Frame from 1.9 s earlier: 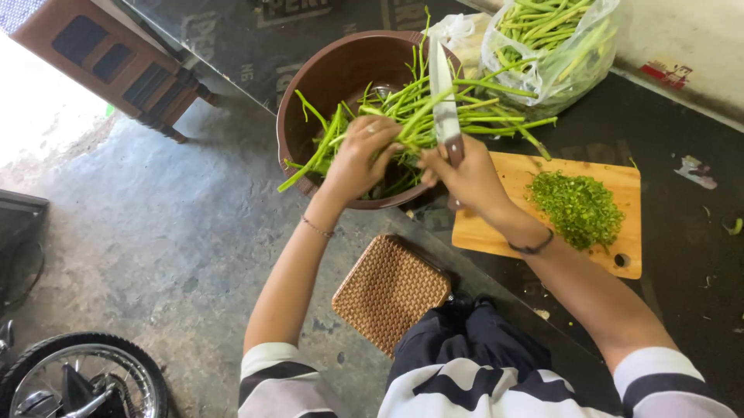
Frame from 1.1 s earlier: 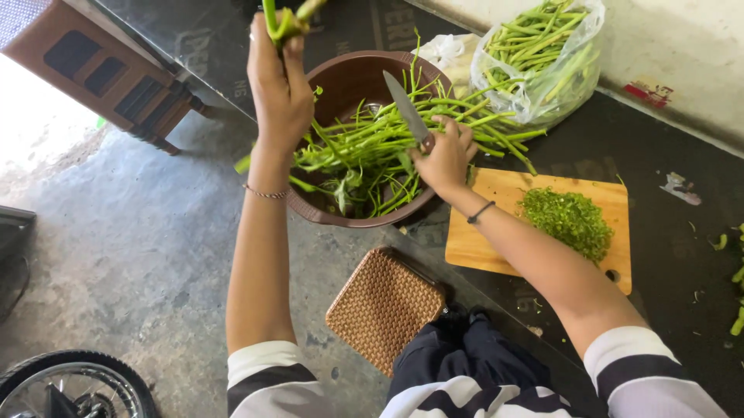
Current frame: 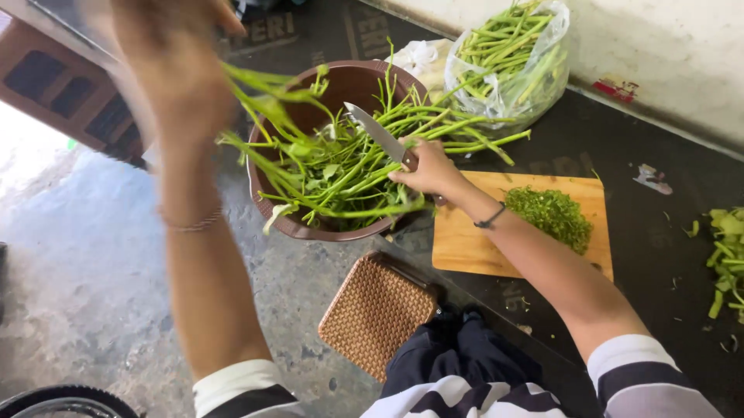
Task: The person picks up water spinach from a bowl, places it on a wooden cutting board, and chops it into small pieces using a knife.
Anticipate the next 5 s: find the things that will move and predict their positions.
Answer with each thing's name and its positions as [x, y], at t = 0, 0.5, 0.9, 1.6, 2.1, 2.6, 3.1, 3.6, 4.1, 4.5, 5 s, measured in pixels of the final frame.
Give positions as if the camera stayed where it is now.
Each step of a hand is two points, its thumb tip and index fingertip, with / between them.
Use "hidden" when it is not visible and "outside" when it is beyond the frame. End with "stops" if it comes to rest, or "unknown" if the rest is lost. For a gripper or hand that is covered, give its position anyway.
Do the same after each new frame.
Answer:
kitchen knife with brown handle: [393, 149] [491, 130] [508, 128] [574, 139] [628, 174] [688, 191] [546, 252] [554, 264] [511, 272] [469, 283] [461, 288]
bunch of water spinach stems: [256, 99] [394, 141] [412, 153] [435, 171] [448, 192] [444, 246] [396, 292] [461, 289] [425, 291] [401, 285] [400, 281]
left hand: [228, 22]/[229, 8] [427, 126]/[422, 113] [442, 144]/[432, 144] [446, 180]/[466, 140] [455, 202]/[481, 167] [420, 271]/[457, 209] [362, 320]/[367, 292] [499, 295]/[499, 260] [463, 285]/[458, 269] [442, 273]/[434, 263] [441, 270]/[436, 258]
right hand: [391, 177]/[404, 165] [457, 142]/[454, 146] [467, 139]/[462, 146] [518, 145]/[504, 136] [568, 170]/[549, 158] [621, 185]/[595, 191] [519, 248]/[510, 254] [521, 261]/[513, 263] [493, 286]/[504, 276] [473, 310]/[482, 310] [470, 313]/[477, 309]

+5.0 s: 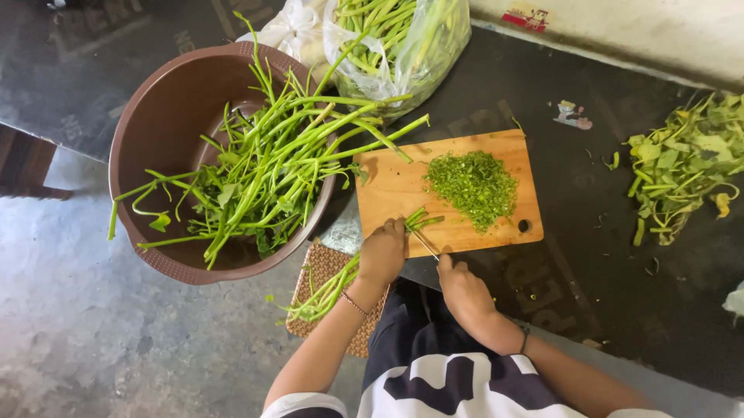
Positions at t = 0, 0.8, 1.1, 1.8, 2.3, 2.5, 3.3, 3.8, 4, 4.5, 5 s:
kitchen knife with brown handle: [429, 247] [407, 215] [396, 221] [422, 208] [649, 181] [681, 186] [439, 221] [425, 224] [427, 226] [423, 228] [420, 222]
left hand: [405, 235]/[397, 223] [403, 235]/[394, 229] [404, 234]/[394, 224] [400, 231]/[394, 212] [412, 225]/[410, 202] [412, 227]/[412, 207] [402, 226]/[399, 228] [405, 228]/[405, 221] stops
right hand: [442, 271]/[448, 264] [414, 234]/[420, 228] [421, 229]/[392, 206] [424, 223]/[433, 211] [619, 187]/[627, 193] [645, 190]/[658, 187] [447, 244]/[452, 237] [433, 249]/[438, 240] [433, 251]/[440, 248] [432, 253]/[438, 252] [427, 252]/[434, 235]

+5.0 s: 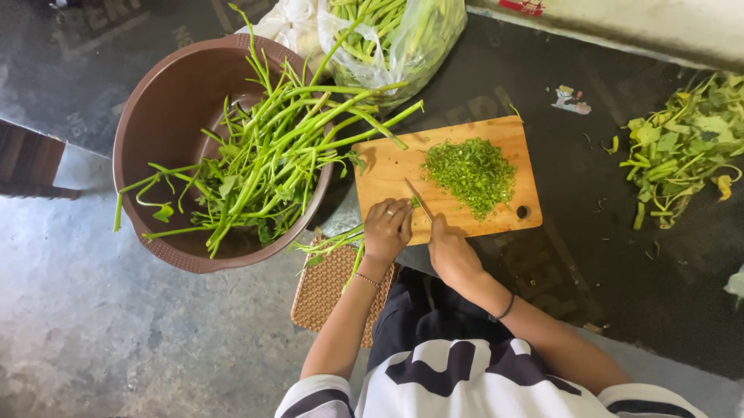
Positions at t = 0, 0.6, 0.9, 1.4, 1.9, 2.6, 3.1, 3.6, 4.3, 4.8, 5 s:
kitchen knife with brown handle: [425, 209] [416, 195] [439, 221] [429, 213] [419, 205] [415, 200] [420, 202] [434, 214] [424, 218] [413, 199] [417, 204]
right hand: [433, 239]/[440, 221] [425, 223]/[432, 216] [449, 250]/[457, 228] [436, 242]/[445, 221] [430, 229]/[434, 221] [422, 227]/[429, 219] [433, 225]/[437, 219] [442, 239]/[452, 232] [433, 242]/[441, 228] [422, 220]/[428, 217] [427, 228]/[433, 222]

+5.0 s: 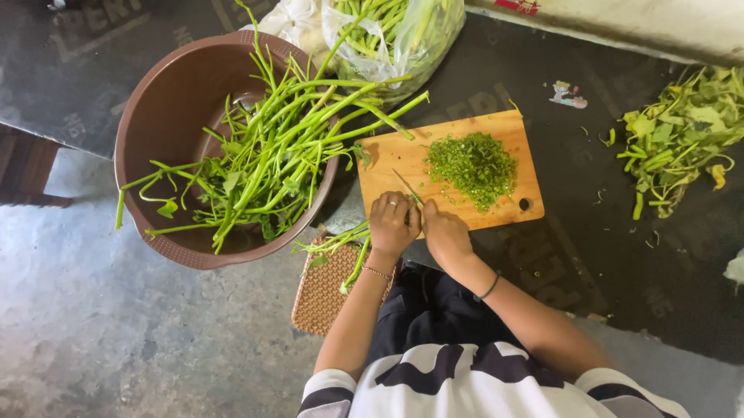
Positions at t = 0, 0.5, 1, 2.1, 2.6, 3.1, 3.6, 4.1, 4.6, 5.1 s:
kitchen knife with brown handle: [416, 197] [433, 211] [427, 213] [415, 195] [457, 183] [432, 215] [430, 213] [423, 206] [417, 198] [432, 218]
right hand: [427, 220]/[432, 215] [444, 235]/[450, 222] [438, 238]/[445, 222] [429, 213]/[432, 210] [460, 204]/[470, 204] [438, 239]/[446, 228] [437, 236]/[448, 229] [429, 226]/[442, 219] [425, 220]/[437, 217] [441, 243]/[454, 228]

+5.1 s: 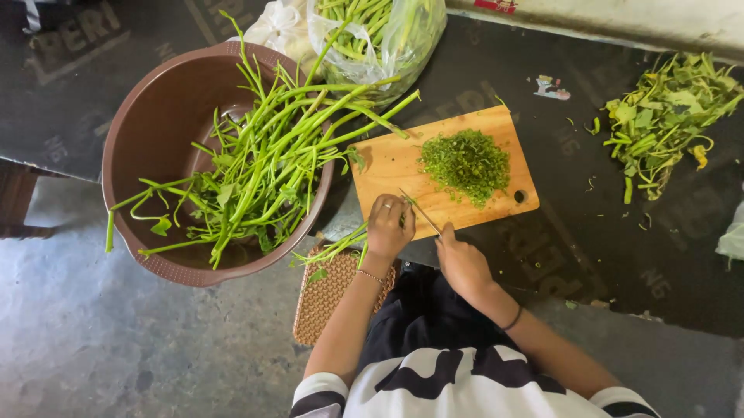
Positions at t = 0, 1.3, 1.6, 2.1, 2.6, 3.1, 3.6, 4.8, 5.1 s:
kitchen knife with brown handle: [427, 218] [418, 210] [407, 199] [426, 218] [463, 193] [439, 211] [431, 217] [411, 197] [410, 193]
right hand: [437, 243]/[449, 227] [424, 228]/[437, 223] [417, 218]/[426, 214] [437, 237]/[448, 229] [462, 209]/[472, 211] [445, 229]/[455, 228] [437, 235]/[449, 230] [418, 217]/[429, 211] [416, 214]/[427, 212]

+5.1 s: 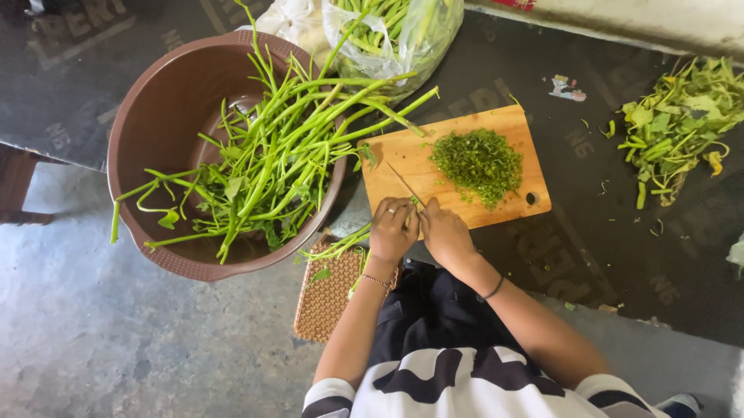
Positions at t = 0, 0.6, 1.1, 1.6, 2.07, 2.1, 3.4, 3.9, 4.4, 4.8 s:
kitchen knife with brown handle: [415, 195] [442, 219] [436, 222] [433, 220] [428, 210] [428, 210] [415, 201] [437, 206] [425, 211] [424, 210]
right hand: [421, 217]/[432, 214] [450, 241]/[461, 229] [444, 244]/[454, 232] [441, 241]/[452, 231] [434, 230]/[444, 229] [435, 232]/[445, 230] [423, 223]/[434, 218] [442, 228]/[453, 224] [432, 232]/[442, 229] [431, 229]/[440, 229]

